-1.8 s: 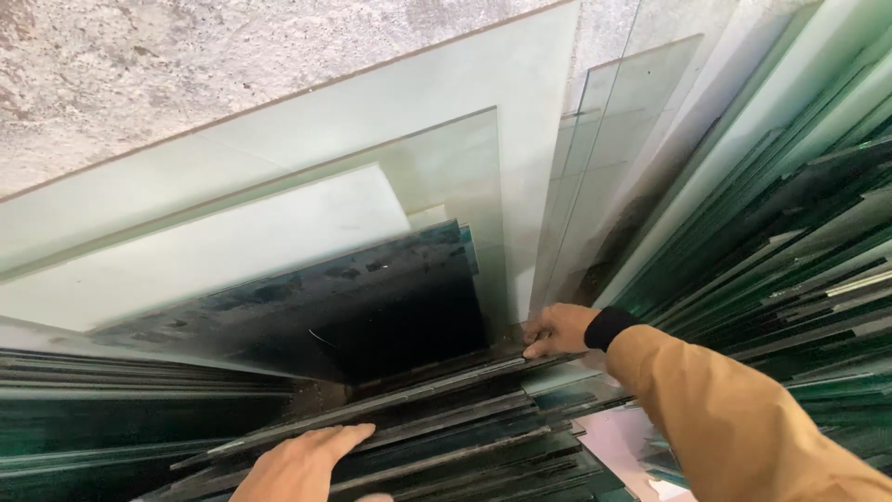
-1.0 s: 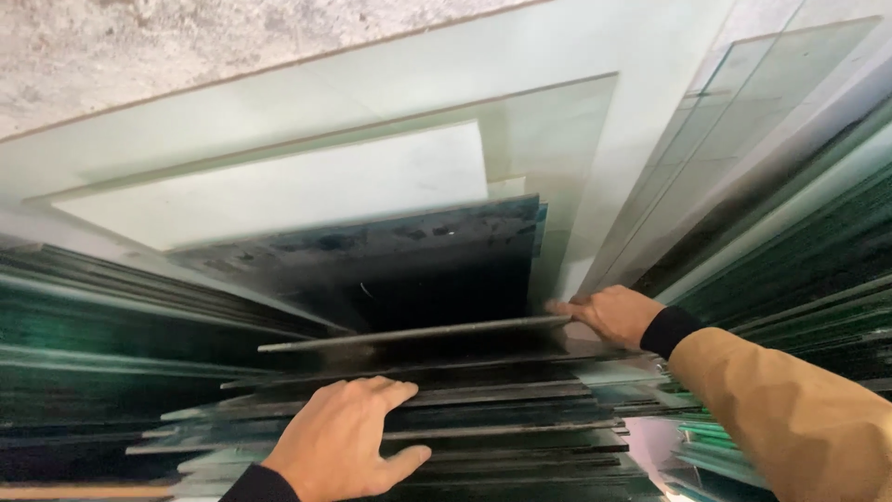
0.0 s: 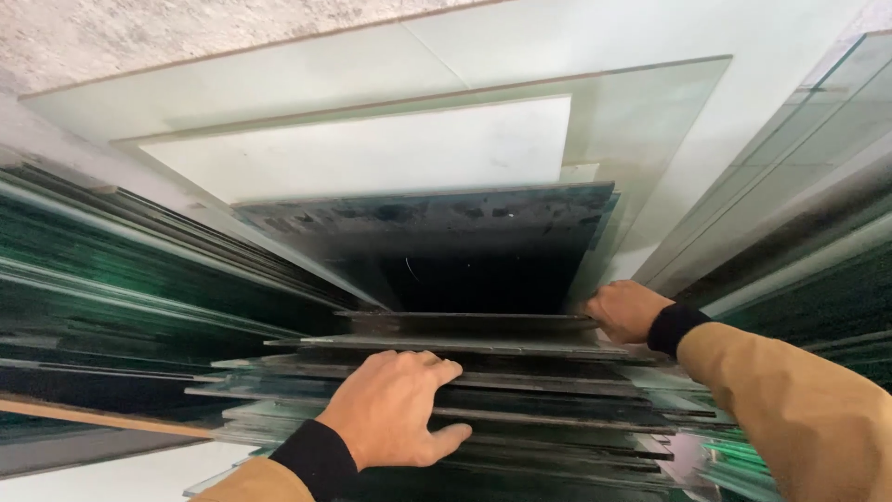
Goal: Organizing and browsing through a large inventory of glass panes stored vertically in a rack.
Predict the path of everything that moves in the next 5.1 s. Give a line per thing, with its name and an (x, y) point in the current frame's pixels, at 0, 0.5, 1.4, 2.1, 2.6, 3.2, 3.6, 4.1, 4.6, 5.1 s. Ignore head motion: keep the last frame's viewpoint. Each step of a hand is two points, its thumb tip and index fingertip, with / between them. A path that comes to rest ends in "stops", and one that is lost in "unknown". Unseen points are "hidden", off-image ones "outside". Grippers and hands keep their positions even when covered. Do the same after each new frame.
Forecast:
dark tinted glass pane: (467, 326) (461, 320) (467, 309) (480, 282) (480, 282) (480, 282) (480, 282) (480, 282) hidden hidden
small frosted glass pane: (453, 351) (453, 351) (453, 351) (453, 351) (452, 346) (449, 320) (451, 322) (449, 316) (471, 281) (471, 281)
smoky glass pane: hidden hidden hidden hidden hidden hidden hidden hidden (448, 353) (447, 330)
right hand: (600, 315)/(604, 318) (574, 308)/(561, 307) (569, 293)/(567, 293) (544, 355)/(545, 346) (567, 347)/(573, 346) (560, 303)/(549, 304) (563, 312)/(540, 302) (566, 312)/(548, 298) (571, 314)/(565, 287) (599, 329)/(599, 317)

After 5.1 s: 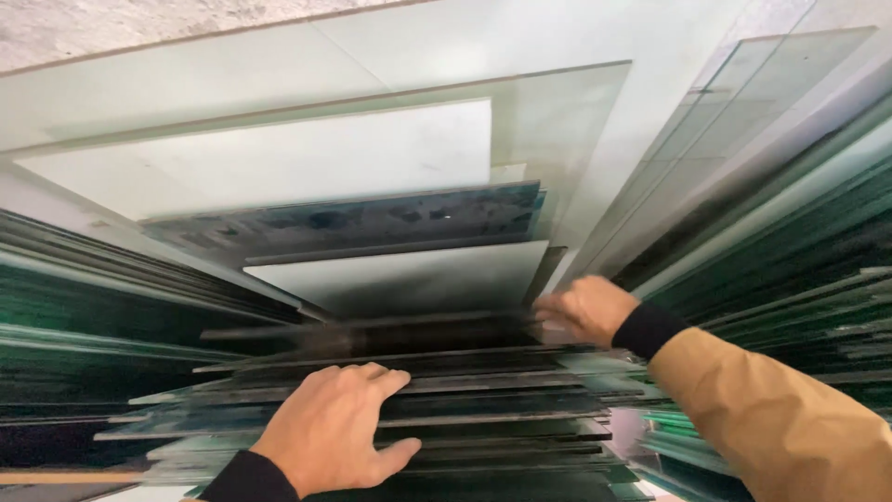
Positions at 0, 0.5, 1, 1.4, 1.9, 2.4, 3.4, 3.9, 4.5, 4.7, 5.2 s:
smoky glass pane: (390, 336) (389, 331) (396, 313) (418, 284) stops
long clear glass pane: hidden hidden hidden hidden (411, 358) (421, 339) (417, 356) (416, 342) (421, 328) (415, 335) (425, 327)
left hand: (418, 444)/(402, 380) (420, 440)/(400, 383) (419, 440)/(404, 375) (419, 443)/(403, 375) (418, 446)/(402, 374) (421, 446)/(401, 377) (431, 423)/(418, 375) (452, 411)/(427, 372) (447, 417)/(422, 384) (448, 416)/(420, 379) (456, 422)/(419, 399)
right hand: (540, 320)/(540, 308) (537, 295)/(508, 288) (543, 287)/(521, 274) (537, 320)/(533, 301) (576, 355)/(567, 341) (564, 318)/(573, 309) (548, 328)/(575, 331) (534, 312)/(532, 312) (536, 299)/(538, 299) (552, 315)/(541, 310) (553, 295)/(546, 297)

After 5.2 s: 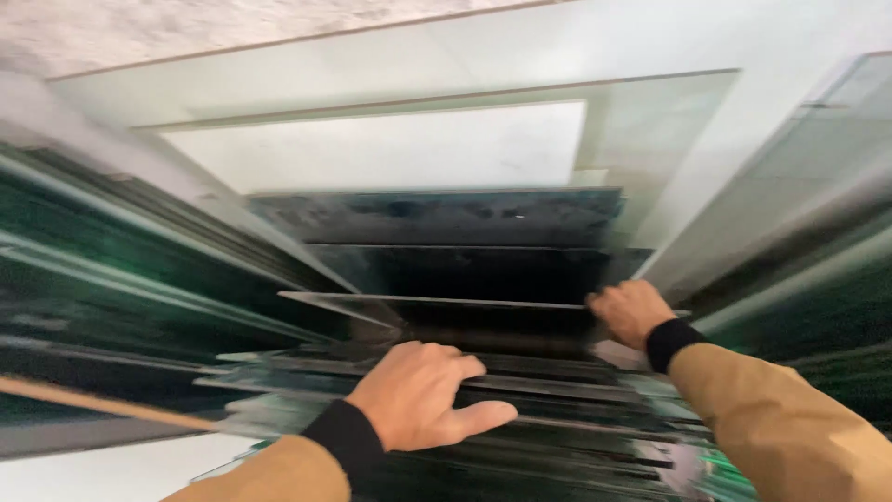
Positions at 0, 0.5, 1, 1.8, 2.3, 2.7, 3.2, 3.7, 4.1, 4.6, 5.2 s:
long clear glass pane: (477, 322) (470, 320) (479, 291) stops
small clear glass pane: hidden hidden hidden (468, 354) (467, 354) (464, 327) (495, 298) (495, 298) hidden hidden hidden
small dark glass pane: hidden hidden hidden hidden hidden hidden (475, 348) (476, 351) (479, 337) (472, 337) (456, 336)
left hand: (509, 410)/(469, 387) (504, 414)/(442, 404) (506, 412)/(472, 380) (503, 410)/(464, 381) (502, 415)/(468, 379) (502, 409)/(469, 372) stops
right hand: (608, 309)/(601, 311) (616, 301)/(608, 302) (582, 371)/(579, 367) (609, 376)/(590, 350) (609, 366)/(572, 349) (594, 341)/(565, 308) (591, 351)/(601, 340) (591, 360)/(606, 358) (583, 344)/(581, 328) (606, 334)/(586, 324) (581, 329)/(574, 333)

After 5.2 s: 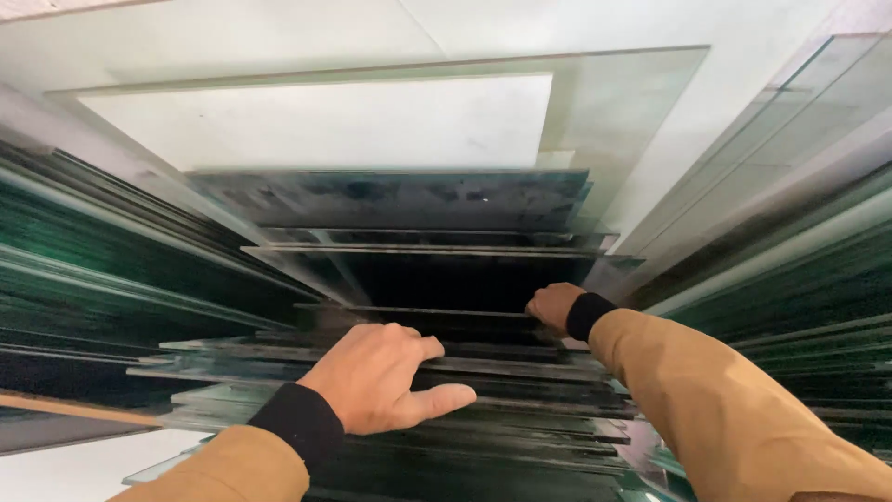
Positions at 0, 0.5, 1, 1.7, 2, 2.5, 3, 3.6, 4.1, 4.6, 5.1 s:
small dark glass pane: (425, 325) (425, 328) (434, 312) (437, 306) (438, 302) (476, 292) (476, 292) hidden hidden hidden hidden
narrow clear glass pane: hidden hidden hidden hidden hidden hidden (434, 348) (436, 331) (440, 339) (457, 322) (454, 320)
left hand: (467, 391)/(435, 356) (467, 394)/(432, 361) (469, 394)/(431, 361) (471, 397)/(436, 361) (473, 396)/(437, 362) (465, 401)/(438, 361) (464, 399)/(439, 355) (467, 400)/(440, 355) (467, 415)/(440, 355) (468, 411)/(440, 354) (471, 407)/(443, 351)
right hand: (551, 314)/(544, 318) (535, 307)/(538, 315) (541, 291)/(537, 306) (534, 290)/(535, 304) (541, 285)/(541, 297) (564, 351)/(578, 340) (597, 358)/(598, 348) (588, 341)/(585, 321) (594, 335)/(588, 331) (592, 318)/(588, 310) (583, 307)/(580, 295)

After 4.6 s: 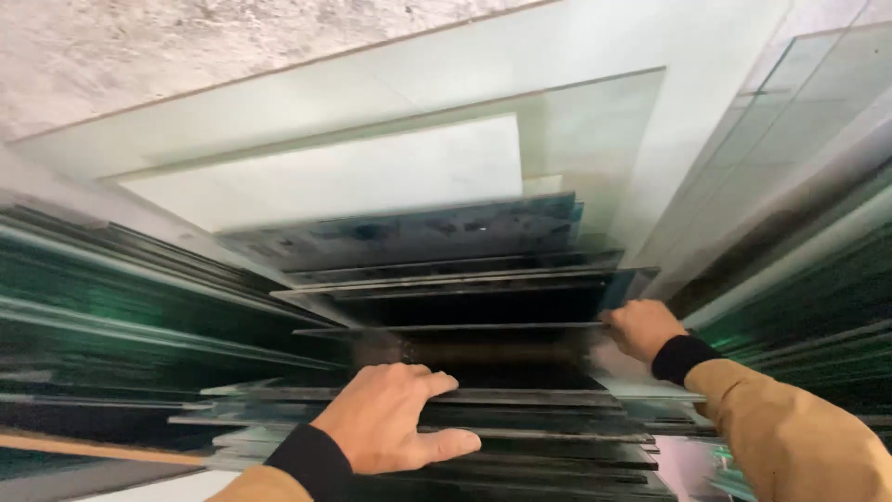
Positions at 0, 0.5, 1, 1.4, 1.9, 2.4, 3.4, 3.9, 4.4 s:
narrow clear glass pane: (481, 346) (478, 343) (459, 317) (459, 317) (459, 317) (459, 317) hidden hidden hidden
green frosted glass pane: hidden hidden hidden hidden (428, 397) (423, 396) (435, 362) (441, 362) (445, 359)
left hand: (473, 438)/(452, 381) (476, 434)/(455, 378) (478, 430)/(454, 375) (438, 387)/(425, 367) (433, 382)/(424, 369) (458, 406)/(423, 393) (358, 342)/(347, 332) (350, 344)/(355, 328) (324, 327)/(327, 341)
right hand: (618, 334)/(614, 326) (608, 323)/(603, 310) (602, 329)/(599, 315) (594, 375)/(592, 365) (587, 385)/(585, 367) (585, 385)/(587, 379) (589, 346)/(590, 317) (575, 321)/(599, 332) (593, 329)/(590, 321)

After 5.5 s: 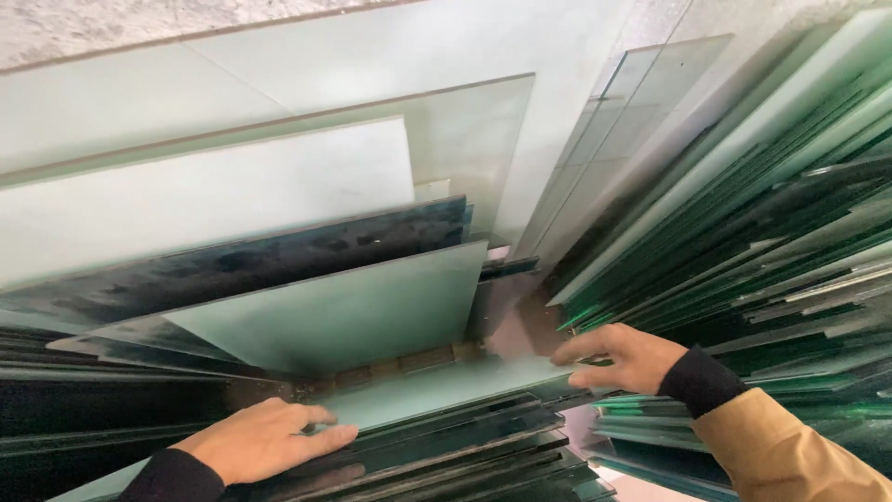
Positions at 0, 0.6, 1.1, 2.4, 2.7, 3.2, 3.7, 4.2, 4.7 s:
long frosted glass pane: (362, 409) (363, 410) (349, 389) (354, 385) (324, 379) (330, 340) stops
long gray glass pane: hidden hidden (366, 437) (366, 437) (366, 437) (358, 432) (316, 399) (346, 372) (336, 405)
left hand: (355, 429)/(335, 430) (360, 429)/(346, 433) (234, 429)/(214, 418) (173, 408)/(180, 432) (270, 401)/(241, 353) outside/(285, 469) (285, 408)/(241, 419) (228, 392)/(219, 378) (217, 436)/(192, 447)
right hand: (571, 380)/(553, 362) (565, 375)/(564, 372) (530, 347)/(541, 326) (544, 330)/(526, 325) (528, 315)/(501, 293) (556, 387)/(590, 409) (558, 387)/(544, 390) (482, 331)/(485, 314) (477, 357)/(480, 343)

